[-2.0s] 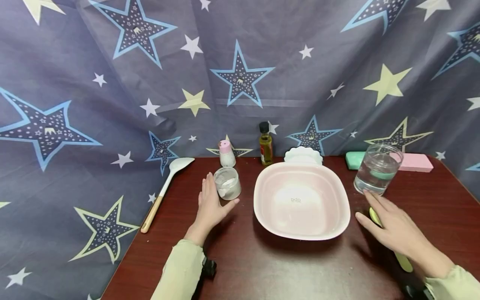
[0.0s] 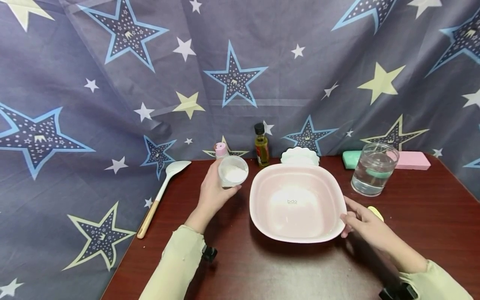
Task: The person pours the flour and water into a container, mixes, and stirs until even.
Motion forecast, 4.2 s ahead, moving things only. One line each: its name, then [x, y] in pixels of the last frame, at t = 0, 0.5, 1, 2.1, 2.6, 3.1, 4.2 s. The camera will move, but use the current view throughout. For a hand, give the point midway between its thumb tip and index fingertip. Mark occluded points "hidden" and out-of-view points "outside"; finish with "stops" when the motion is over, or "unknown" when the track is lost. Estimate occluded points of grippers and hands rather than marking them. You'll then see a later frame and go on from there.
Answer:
small clear jar of flour: [233, 172] [259, 173] [274, 177] [284, 184] [285, 188] [285, 191] hidden
left hand: [228, 172] [251, 173] [264, 175] [281, 171] [284, 175] [286, 177] [288, 182]

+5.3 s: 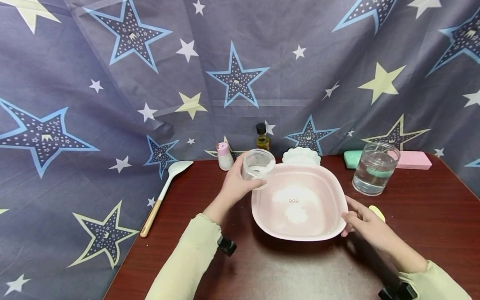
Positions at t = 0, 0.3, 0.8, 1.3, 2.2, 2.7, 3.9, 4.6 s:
small clear jar of flour: [259, 167] [240, 167] [225, 177] [224, 185] [224, 188] stops
left hand: [255, 167] [236, 164] [220, 172] [220, 182] [218, 186] [219, 185] [258, 208] [261, 208]
right hand: [334, 204] [334, 204] [334, 204] [334, 204] [334, 204] [334, 203] [355, 191] [377, 167]

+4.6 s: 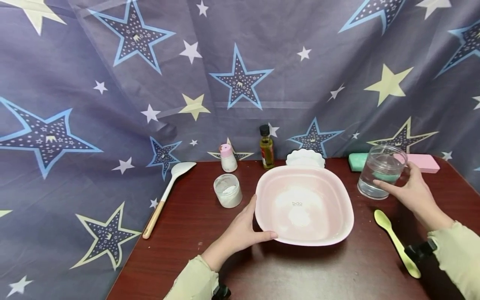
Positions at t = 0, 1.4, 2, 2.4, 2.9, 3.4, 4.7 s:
clear drinking glass: [382, 172] [382, 178] [385, 174] [373, 173] [358, 175] [350, 178] [344, 177]
right hand: [383, 170] [378, 171] [379, 169] [367, 174] [353, 178] [348, 180] [344, 179]

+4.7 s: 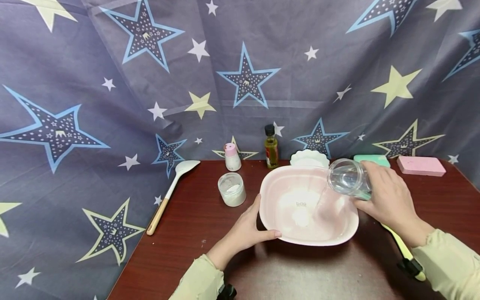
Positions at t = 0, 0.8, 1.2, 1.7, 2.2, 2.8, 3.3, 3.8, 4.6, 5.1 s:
clear drinking glass: [350, 179] [347, 178] [345, 178] [344, 178] [343, 178] [343, 178] [344, 178] [346, 178] [373, 173] [382, 176]
right hand: [350, 181] [348, 179] [347, 178] [345, 179] [345, 178] [345, 178] [346, 178] [346, 179] [369, 170] [377, 169]

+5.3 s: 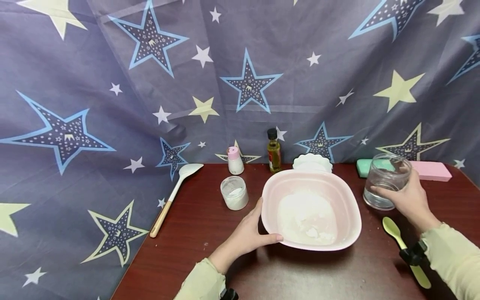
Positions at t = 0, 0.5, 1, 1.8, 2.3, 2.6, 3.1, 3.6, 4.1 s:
yellow plastic spoon: [404, 247] [404, 247] [404, 247] [405, 250] [406, 239] [407, 233] [408, 222] [381, 191] [352, 192]
right hand: [383, 174] [388, 182] [398, 214] [408, 267] unknown

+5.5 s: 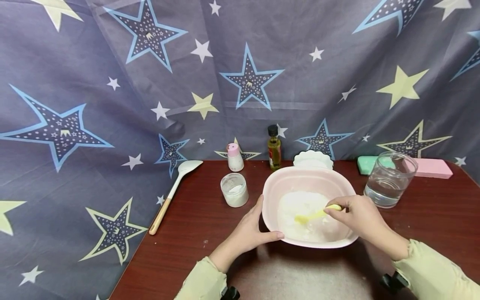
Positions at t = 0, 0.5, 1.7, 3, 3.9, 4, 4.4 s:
yellow plastic spoon: [319, 214] [329, 206] [316, 218] [342, 208] [327, 224] [323, 223] [311, 216]
right hand: [321, 210] [332, 202] [318, 214] [344, 204] [328, 217] [325, 216] [314, 211]

